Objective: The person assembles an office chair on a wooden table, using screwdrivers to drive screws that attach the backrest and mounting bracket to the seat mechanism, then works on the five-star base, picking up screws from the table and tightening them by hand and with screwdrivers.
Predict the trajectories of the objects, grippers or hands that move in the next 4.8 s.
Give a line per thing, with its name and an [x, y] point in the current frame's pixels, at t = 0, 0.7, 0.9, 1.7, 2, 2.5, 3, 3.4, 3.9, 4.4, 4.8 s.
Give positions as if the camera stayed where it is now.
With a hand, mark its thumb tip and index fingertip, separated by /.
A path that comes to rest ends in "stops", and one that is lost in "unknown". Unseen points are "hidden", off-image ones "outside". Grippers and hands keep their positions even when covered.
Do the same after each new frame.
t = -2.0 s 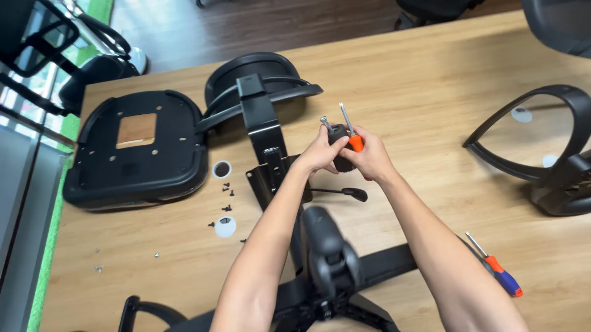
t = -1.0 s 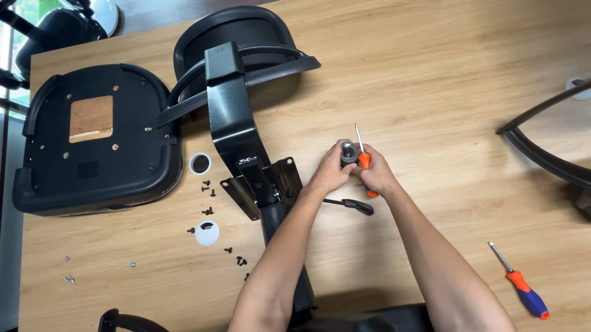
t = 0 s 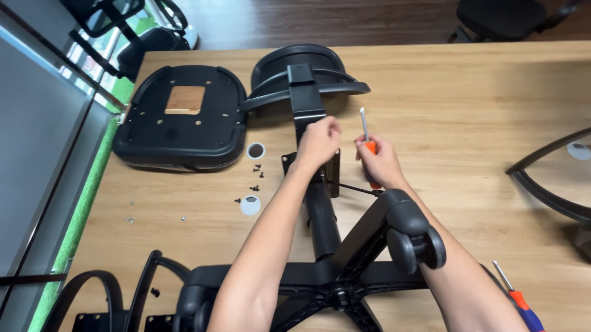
orange and blue screwdriver: [370, 148] [332, 181] [330, 182] [339, 183] [343, 154] [334, 130] stops
black tension knob with bolt: [373, 162] [359, 172] stops
black chair frame with mesh backrest and five-star base: [312, 148] [312, 159] [313, 158] [311, 159] [311, 161] [308, 151] stops
left hand: [334, 129]/[338, 128] [295, 171]/[292, 171] [295, 168]/[294, 171] [301, 169]/[300, 139] [298, 176]/[295, 143] [300, 171]/[293, 145] [296, 168]/[299, 149] [300, 167]/[305, 154] [302, 161]/[300, 131] [297, 170]/[301, 146] [294, 169]/[303, 145]
right hand: [358, 143]/[356, 143] [318, 179]/[319, 171] [320, 182]/[321, 167] [328, 176]/[327, 160] [331, 138]/[329, 141] [317, 114]/[321, 123] [312, 120]/[309, 117] stops

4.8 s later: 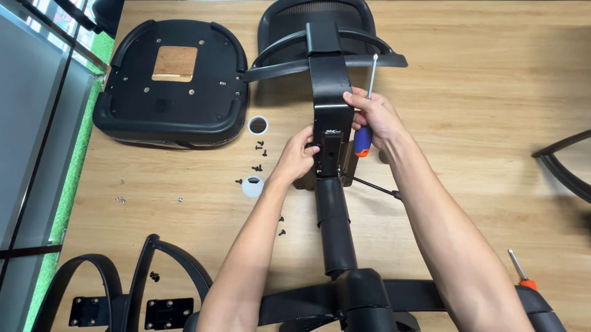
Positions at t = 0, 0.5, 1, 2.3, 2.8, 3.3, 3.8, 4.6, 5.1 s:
orange and blue screwdriver: [368, 106] [374, 117] [398, 169] hidden hidden outside hidden hidden [361, 257]
black chair frame with mesh backrest and five-star base: [332, 138] [333, 140] [345, 155] [370, 242] [367, 247] [369, 269] [381, 243] [351, 211] [353, 209]
left hand: [313, 151]/[325, 123] [307, 151]/[325, 132] [313, 158]/[325, 151] [361, 243]/[357, 213] [354, 247]/[351, 222] [333, 272]/[328, 252] [403, 230]/[349, 200] [378, 152]/[340, 128] [345, 114]/[336, 130]
right hand: [346, 95]/[339, 90] [347, 107]/[339, 100] [365, 151]/[357, 126] [376, 267]/[374, 268] [383, 281]/[376, 264] [427, 271]/[426, 266] [396, 231]/[384, 226] [339, 219]/[326, 204] [329, 214]/[325, 206]

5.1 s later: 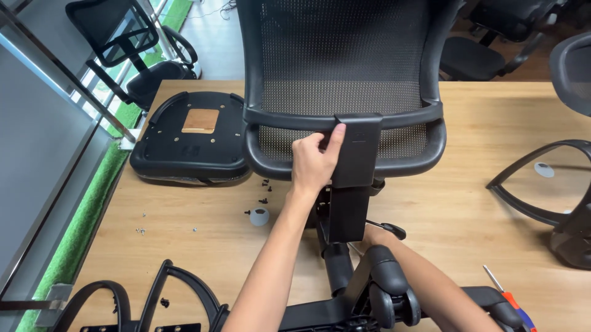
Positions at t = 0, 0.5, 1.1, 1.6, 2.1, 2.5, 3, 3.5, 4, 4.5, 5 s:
orange and blue screwdriver: [360, 253] hidden hidden hidden hidden hidden [365, 265] [360, 261] [356, 258] [417, 212] [434, 205]
black rectangular plastic cover: [356, 150] [354, 152] [358, 154] [360, 157] [419, 183] [428, 218] [402, 230] stops
left hand: [342, 127]/[336, 143] [329, 114]/[327, 142] [327, 109]/[330, 148] [338, 113]/[333, 138] [352, 124]/[345, 129] [351, 132]/[342, 128] [348, 137]/[341, 132] [317, 119]/[333, 125] [319, 122]/[337, 128] [317, 117]/[332, 112] [330, 116]/[344, 127]
right hand: [331, 229]/[326, 226] [379, 131]/[376, 140] [383, 117]/[371, 135] [387, 120]/[379, 130] [449, 151]/[424, 146] [417, 202]/[418, 200] [385, 220]/[392, 224] [348, 292]/[345, 279] [351, 273]/[347, 263] [402, 221]/[396, 212] [398, 190]/[399, 170]

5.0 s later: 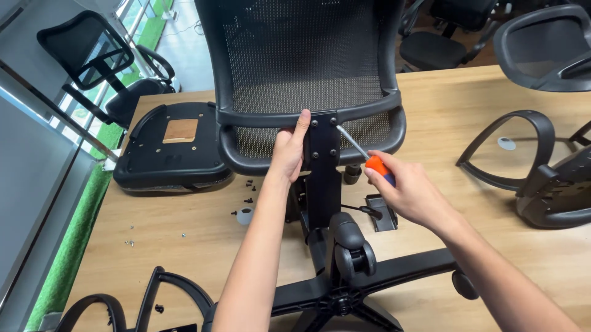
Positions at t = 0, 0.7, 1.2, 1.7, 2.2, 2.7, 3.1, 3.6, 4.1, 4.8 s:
orange and blue screwdriver: [375, 164] [368, 207] [375, 207] [365, 196] [371, 203] [362, 193] [355, 177] [345, 159] [331, 166] [358, 155]
black chair frame with mesh backrest and five-star base: [324, 184] [328, 198] [331, 199] [331, 196] [334, 199] [331, 193] [331, 191] stops
left hand: [304, 112]/[319, 122] [318, 132]/[335, 131] [324, 137]/[340, 135] [322, 131]/[339, 127] [345, 153]/[342, 131] [342, 142]/[339, 122] [341, 139]/[337, 118] [337, 134]/[334, 115] stops
right hand: [368, 171]/[369, 154] [376, 188]/[384, 191] [393, 179]/[379, 194] [389, 188]/[397, 179] [402, 194]/[409, 185] [393, 177]/[406, 176] [385, 172]/[399, 154] [385, 163]/[400, 138] [379, 169]/[378, 139] [379, 154]/[399, 121]

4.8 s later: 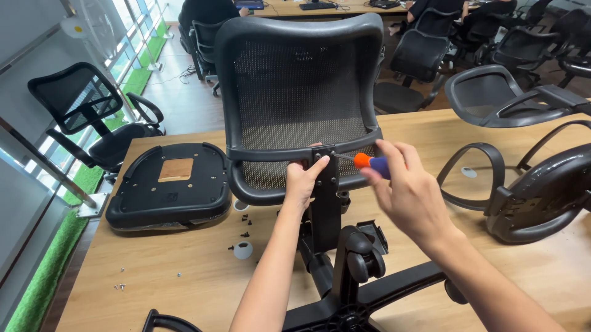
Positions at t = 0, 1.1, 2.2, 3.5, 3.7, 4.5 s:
orange and blue screwdriver: [362, 160] [361, 166] [372, 174] [338, 159] [343, 162] [375, 171]
right hand: [368, 173]/[381, 145] [374, 186]/[370, 160] [382, 187]/[388, 174] [337, 161]/[339, 150] [340, 166]/[339, 152] [385, 186]/[391, 168]

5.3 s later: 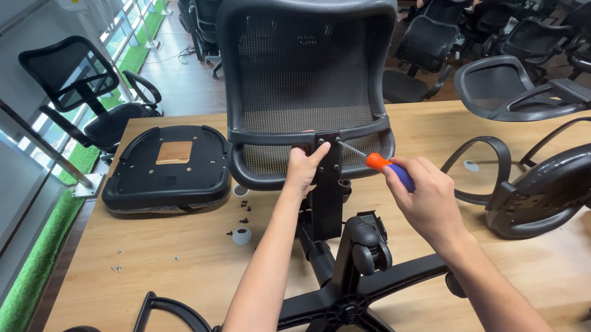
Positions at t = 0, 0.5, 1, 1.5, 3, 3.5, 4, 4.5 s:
orange and blue screwdriver: [376, 161] [367, 154] [358, 148] [355, 146] [361, 138] [355, 141] [358, 142] [363, 141]
right hand: [385, 172]/[391, 161] [370, 165]/[390, 162] [365, 161]/[365, 149] [365, 169]/[354, 147] [372, 146]/[376, 128] [373, 159]/[356, 143] [364, 165]/[365, 140] [374, 153]/[385, 130]

